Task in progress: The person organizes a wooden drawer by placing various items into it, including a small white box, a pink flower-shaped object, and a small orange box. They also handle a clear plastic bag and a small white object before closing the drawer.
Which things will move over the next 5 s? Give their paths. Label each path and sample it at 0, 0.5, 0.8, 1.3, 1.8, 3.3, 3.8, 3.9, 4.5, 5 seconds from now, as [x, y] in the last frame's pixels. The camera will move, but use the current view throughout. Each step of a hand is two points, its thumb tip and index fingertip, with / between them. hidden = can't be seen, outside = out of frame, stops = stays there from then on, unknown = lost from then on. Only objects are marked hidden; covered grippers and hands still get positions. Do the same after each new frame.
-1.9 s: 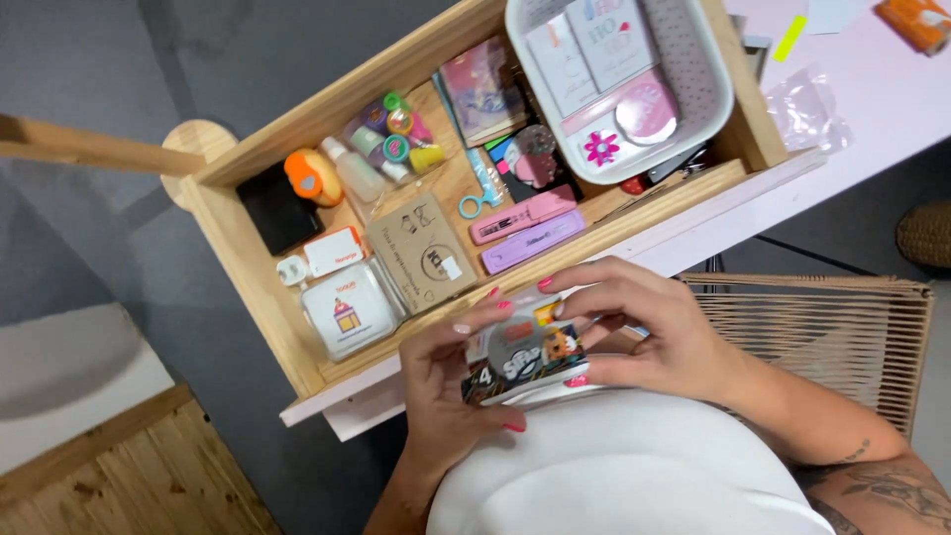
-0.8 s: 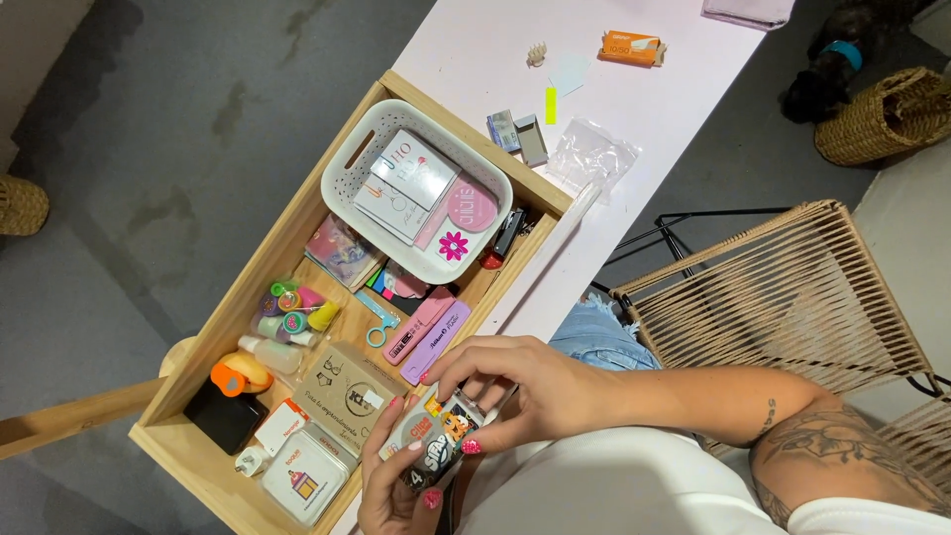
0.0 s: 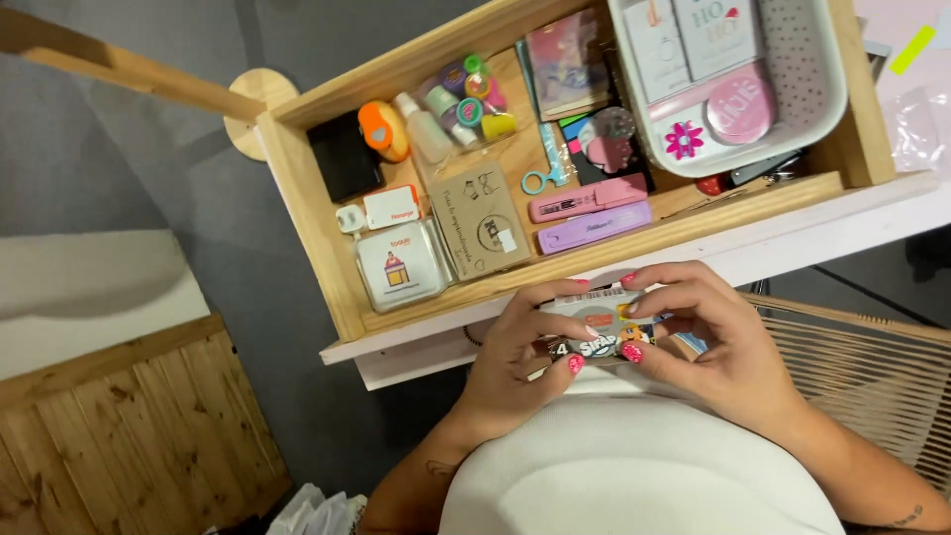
small Sifap plastic box: [602, 327] [594, 331] [577, 312] [532, 166] [313, 148] [328, 160] stops
small clear bag with white item: hidden hidden hidden hidden hidden hidden hidden hidden [775, 245] [597, 330]
left hand: [572, 358]/[591, 339] [570, 365]/[568, 306] [553, 358]/[537, 288] [470, 301]/[478, 291] [454, 317]/[462, 314] [497, 309]/[509, 306] [528, 329]/[545, 329] [537, 330]/[555, 329] [554, 346]/[552, 314] [562, 342]/[547, 303]
right hand: [632, 348]/[632, 316] [647, 373]/[631, 309] [632, 346]/[618, 302] [575, 207]/[577, 148] [327, 180]/[354, 144] unknown

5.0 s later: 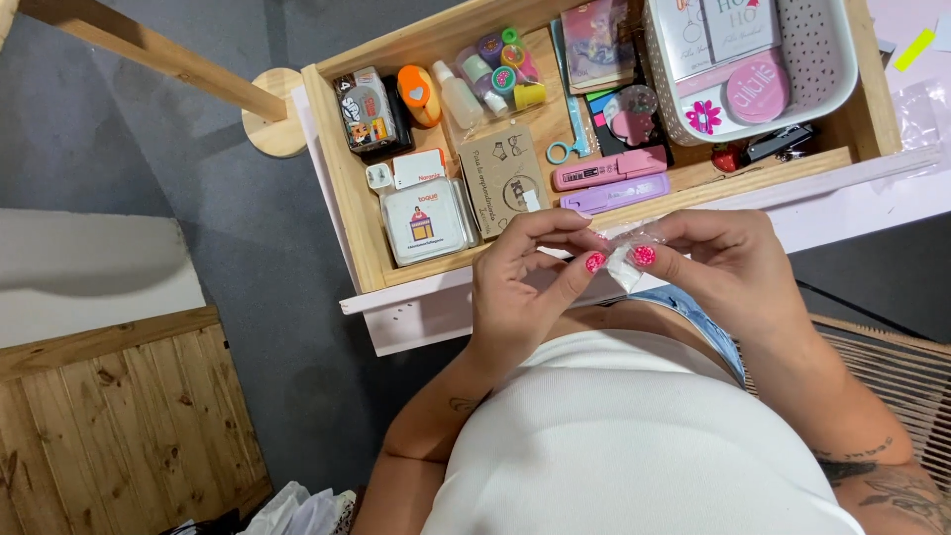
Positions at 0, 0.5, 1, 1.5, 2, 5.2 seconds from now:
small clear bag with white item: [629, 259] [594, 259] [593, 266] [502, 189] [466, 108] [883, 123]
left hand: [598, 260]/[584, 223] [546, 249]/[531, 213] [554, 253]/[537, 217] [258, 287]/[223, 249] [288, 279]/[265, 213] [320, 251]/[310, 200]
right hand: [632, 253]/[627, 243] [657, 220]/[566, 227] [584, 276]/[594, 256] [503, 170]/[506, 160] [452, 105]/[464, 98] [849, 111]/[844, 91]

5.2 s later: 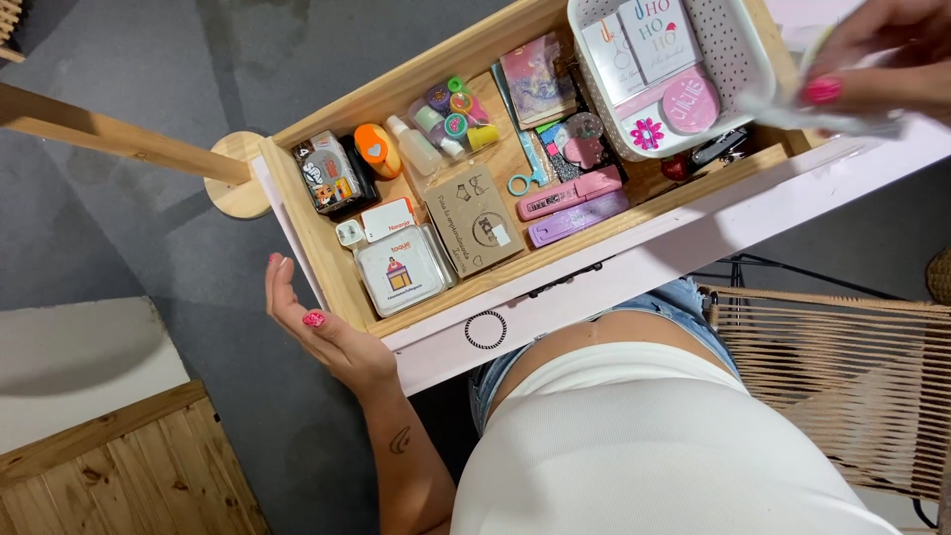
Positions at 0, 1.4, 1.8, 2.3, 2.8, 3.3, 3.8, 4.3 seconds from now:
small clear bag with white item: [810, 113] [527, 205] [535, 209] [535, 218] [542, 239] [562, 242] [708, 57] [692, 93]
left hand: [302, 315]/[285, 265] [522, 241]/[485, 199] [519, 250]/[488, 212] [517, 239]/[504, 211] [498, 234]/[509, 225] [536, 252]/[533, 232] [447, 268]/[440, 246] [417, 267]/[419, 248]
right hand: [777, 106]/[769, 90] [537, 187]/[533, 174] [549, 181]/[551, 182] [545, 200]/[546, 195] [558, 216]/[543, 198] [585, 232]/[561, 204] [738, 59]/[733, 49] [725, 85]/[714, 67]

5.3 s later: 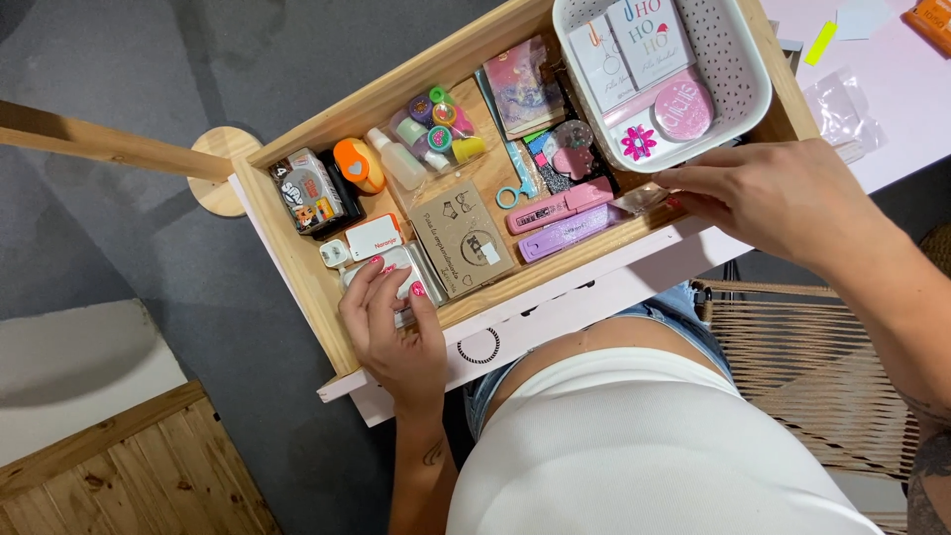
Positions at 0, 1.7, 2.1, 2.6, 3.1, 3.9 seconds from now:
small beige hair claw clip: hidden hidden [689, 181] [670, 187] stops
neon yellow sticky flag: [820, 42] [820, 42] [820, 42] [820, 42] [820, 42] [684, 299]
pack of colorful sticky flags: [538, 147] [538, 147] [538, 147] [538, 147] [538, 147] [627, 324]
left hand: [406, 291]/[403, 267] [434, 284]/[434, 266] [423, 275]/[426, 257] [400, 271]/[396, 265] [407, 267]/[400, 258] [723, 306]/[717, 297]

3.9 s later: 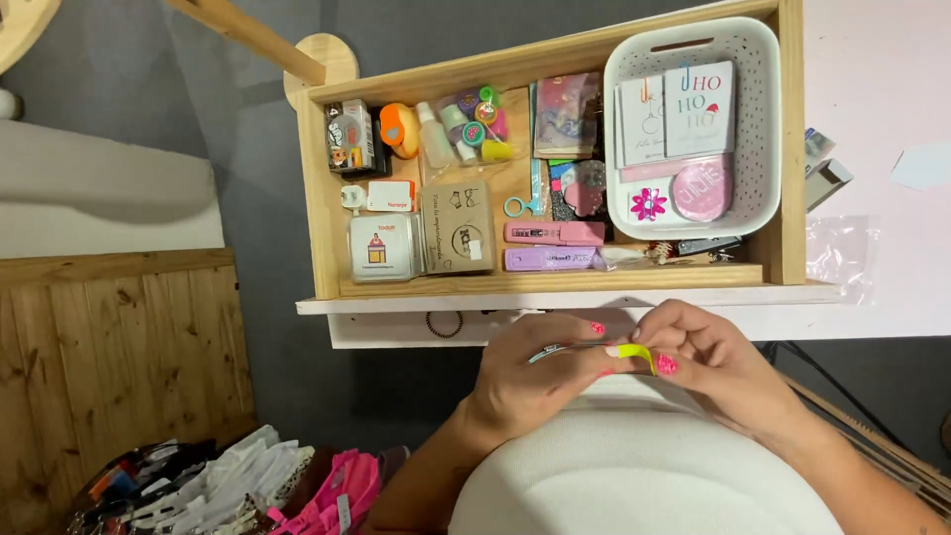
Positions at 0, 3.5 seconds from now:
pack of colorful sticky flags: [557, 352] [563, 161]
right hand: [655, 368]/[639, 351] outside

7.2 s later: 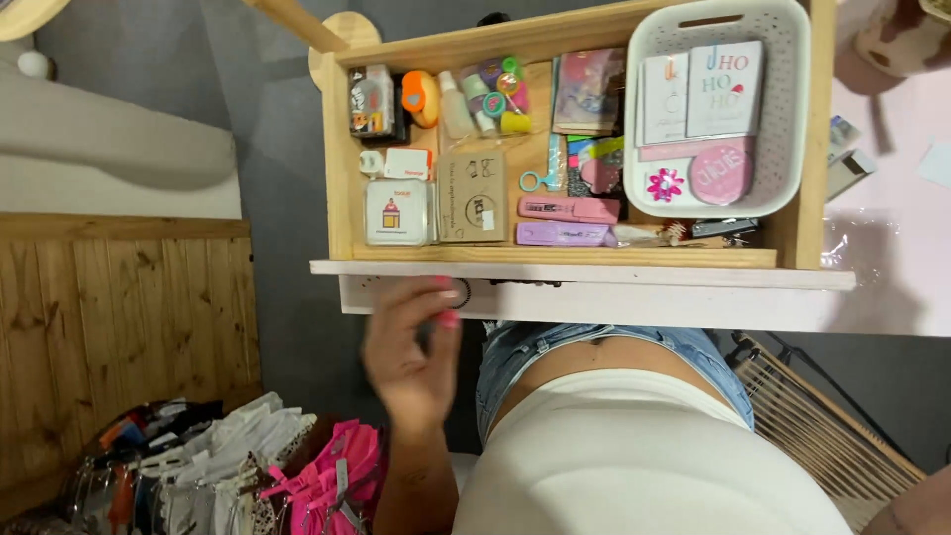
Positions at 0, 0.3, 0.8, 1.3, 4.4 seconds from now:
peach patterned notepad: hidden [642, 314] [565, 85] [586, 100] [586, 100]
wooden drawer: [565, 152] [565, 152] [565, 152] [565, 152] [735, 403]
left hand: [452, 310]/[453, 295] [604, 357]/[605, 298] [546, 94]/[530, 38] [556, 122]/[513, 48] [537, 428]/[535, 361]
right hand: [947, 98]/[930, 122] [678, 310]/[661, 286] [714, 310]/[734, 282] [853, 320]/[880, 309] [848, 492]/[898, 491]

